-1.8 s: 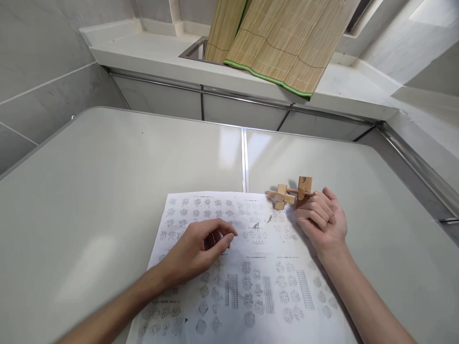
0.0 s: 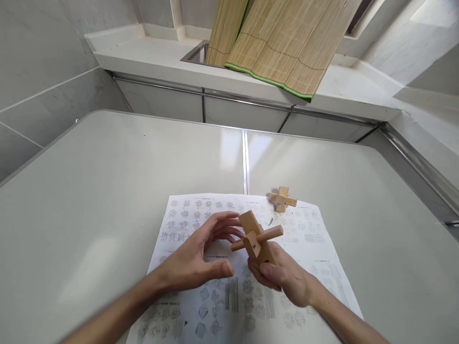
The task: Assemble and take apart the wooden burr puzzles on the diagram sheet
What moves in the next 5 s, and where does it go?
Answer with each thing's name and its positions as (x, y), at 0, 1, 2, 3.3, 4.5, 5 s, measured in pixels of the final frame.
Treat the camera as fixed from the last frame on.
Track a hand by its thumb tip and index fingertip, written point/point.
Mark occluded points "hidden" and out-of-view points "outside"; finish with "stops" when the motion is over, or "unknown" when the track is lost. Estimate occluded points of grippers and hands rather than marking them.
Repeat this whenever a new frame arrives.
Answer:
flat reddish wooden puzzle piece marked 1: (258, 238) (243, 235) (234, 223) (245, 234) (241, 223) (241, 223)
flat reddish wooden puzzle piece marked 2: (253, 241) (230, 238) (235, 232) (217, 211) (234, 231) (237, 228)
flat reddish wooden puzzle piece marked 3: (257, 239) (233, 248) (231, 245) (211, 219) (235, 244) (235, 260)
left hand: (236, 272)/(239, 217) (244, 285)/(239, 213) (239, 264)/(234, 212) (215, 224)/(217, 195) (243, 279)/(234, 212) (245, 303)/(240, 223)
right hand: (257, 268)/(268, 286) (247, 246)/(240, 254) (238, 266)/(251, 222) (240, 251)/(249, 207) (252, 235)/(247, 234) (254, 232)/(248, 231)

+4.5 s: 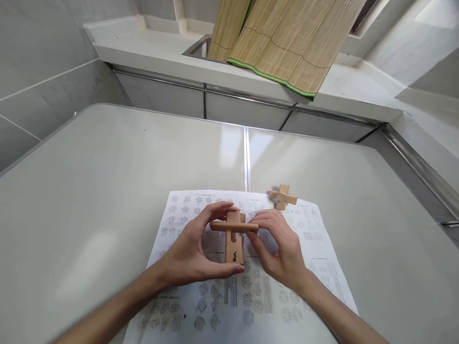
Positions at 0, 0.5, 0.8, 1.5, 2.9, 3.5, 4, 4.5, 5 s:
flat reddish wooden puzzle piece marked 2: (234, 226) (237, 224) (240, 222) (246, 228) (248, 218) (259, 233) (255, 233) (231, 242) (206, 206)
flat reddish wooden puzzle piece marked 3: (235, 240) (235, 255) (234, 253) (232, 266) (236, 280) (221, 215) (223, 224) (204, 211) (190, 207)
left hand: (242, 274)/(235, 208) (244, 297)/(240, 219) (245, 298)/(246, 219) (230, 250)/(266, 248) (237, 259)/(247, 260) (220, 223)/(222, 207) (225, 230)/(226, 214) (241, 259)/(248, 221) (213, 213)/(212, 193)
right hand: (252, 231)/(247, 230) (254, 228)/(248, 227) (255, 226)/(249, 228) (254, 234)/(246, 235) (266, 216)/(261, 224) (258, 213)/(257, 210) (257, 216)/(255, 213) (250, 228)/(241, 224) (254, 225)/(246, 222)

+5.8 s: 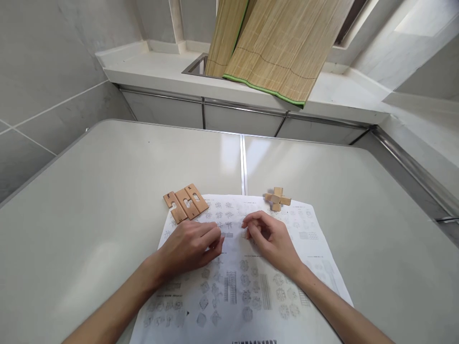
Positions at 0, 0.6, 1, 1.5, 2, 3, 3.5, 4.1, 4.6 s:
pale notched wooden puzzle bar: (277, 199) (277, 199) (277, 199) (274, 194) (251, 204) (236, 230) (235, 223) (226, 210) (229, 217)
pale notched wooden puzzle bar: (275, 201) (275, 201) (275, 201) (272, 196) (248, 200) (232, 212) (233, 212) (243, 207) (237, 216)
pale notched wooden puzzle bar: (280, 201) (280, 201) (280, 201) (271, 195) (254, 204) (242, 222) (254, 231) (258, 241) (260, 247)
left hand: (220, 235)/(211, 249) (214, 237)/(204, 256) (211, 237)/(204, 255) (212, 237)/(203, 255) (229, 225)/(217, 232) (249, 243)/(239, 202) (247, 232)/(236, 200) (239, 216)/(227, 193) (237, 225)/(234, 201)
right hand: (251, 225)/(245, 228) (252, 223)/(248, 227) (261, 210)/(262, 200) (262, 205)/(271, 188) (254, 218)/(248, 215) (242, 227)/(242, 227) (241, 232)/(238, 213) (251, 215)/(248, 218) (250, 214)/(251, 225)

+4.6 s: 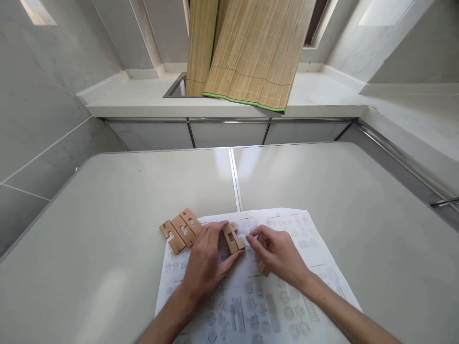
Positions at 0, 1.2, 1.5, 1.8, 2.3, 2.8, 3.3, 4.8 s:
pale notched wooden puzzle bar: (229, 239) (219, 258) (179, 292) (148, 296) (151, 284) (149, 280) stops
pale notched wooden puzzle bar: (237, 237) (227, 254) (189, 284) (158, 283) (159, 272) stops
pale notched wooden puzzle bar: (265, 268) (235, 250) (199, 276) (169, 273) (167, 261) stops
left hand: (238, 248)/(231, 225) (238, 263)/(235, 233) (202, 288)/(192, 256) (178, 285)/(156, 259) (179, 272)/(157, 250) (149, 252)/(145, 237) (144, 224)/(143, 223) (153, 226)/(151, 224)
right hand: (248, 236)/(252, 246) (257, 231)/(253, 233) (256, 236)/(252, 239) (257, 236)/(252, 237) (316, 280)/(309, 285) (324, 300)/(315, 302) (321, 294)/(314, 299) (321, 291)/(312, 292)

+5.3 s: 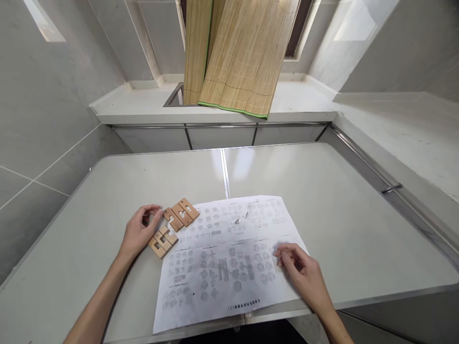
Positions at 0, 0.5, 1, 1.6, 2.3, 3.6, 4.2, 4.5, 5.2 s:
flat reddish wooden puzzle piece marked 1: (181, 215) (184, 217) (190, 217) (234, 247) (235, 250) stops
flat reddish wooden puzzle piece marked 2: (189, 209) (190, 210) (197, 211) (241, 243) (245, 251) (236, 273) (222, 279) (220, 280) (218, 271)
flat reddish wooden puzzle piece marked 3: (173, 220) (177, 225) hidden hidden (215, 252) (220, 272) (228, 275) (228, 276) (227, 268)
left hand: (162, 211)/(160, 210) (190, 227)/(182, 204) (197, 226)/(197, 208) (233, 268)/(244, 239) (213, 261)/(207, 257) (207, 263)/(210, 277) (218, 269)/(219, 281) (218, 272)/(216, 281) (212, 266)/(213, 272)
right hand: (282, 251)/(279, 255) (282, 251)/(278, 255) (284, 251)/(280, 256) (281, 263)/(275, 263) (247, 263)/(246, 235) (239, 308)/(238, 251) (227, 303)/(223, 256) (225, 303)/(219, 259) (235, 271)/(235, 239)

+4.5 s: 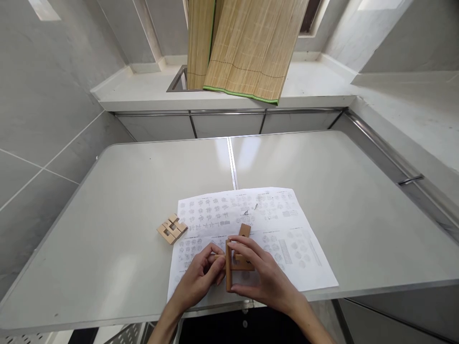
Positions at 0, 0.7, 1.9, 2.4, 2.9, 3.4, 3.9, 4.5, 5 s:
flat reddish wooden puzzle piece marked 1: (243, 238) (242, 239) (255, 240) (229, 262) (227, 267) (215, 275) (209, 287) (210, 302) (258, 250)
flat reddish wooden puzzle piece marked 2: (229, 266) (226, 257) (219, 263) (221, 251) (221, 255) (223, 272) (216, 286) (216, 301) (259, 250)
flat reddish wooden puzzle piece marked 3: (236, 262) (235, 254) (228, 274) (218, 283) (218, 287) (216, 287) (211, 302) (208, 313) (259, 247)
left hand: (227, 257)/(224, 266) (221, 252)/(221, 258) (215, 251)/(214, 263) (212, 248)/(217, 261) (213, 248)/(218, 262) (214, 250)/(217, 264) (214, 259)/(216, 276) (219, 268)/(222, 282) (189, 247)/(191, 245)
right hand: (233, 286)/(228, 246) (242, 257)/(242, 227) (257, 248)/(252, 237) (238, 260)/(233, 257) (235, 262)/(233, 258) (230, 267)/(229, 263) (223, 286)/(227, 279) (222, 306)/(227, 294) (271, 257)/(265, 258)

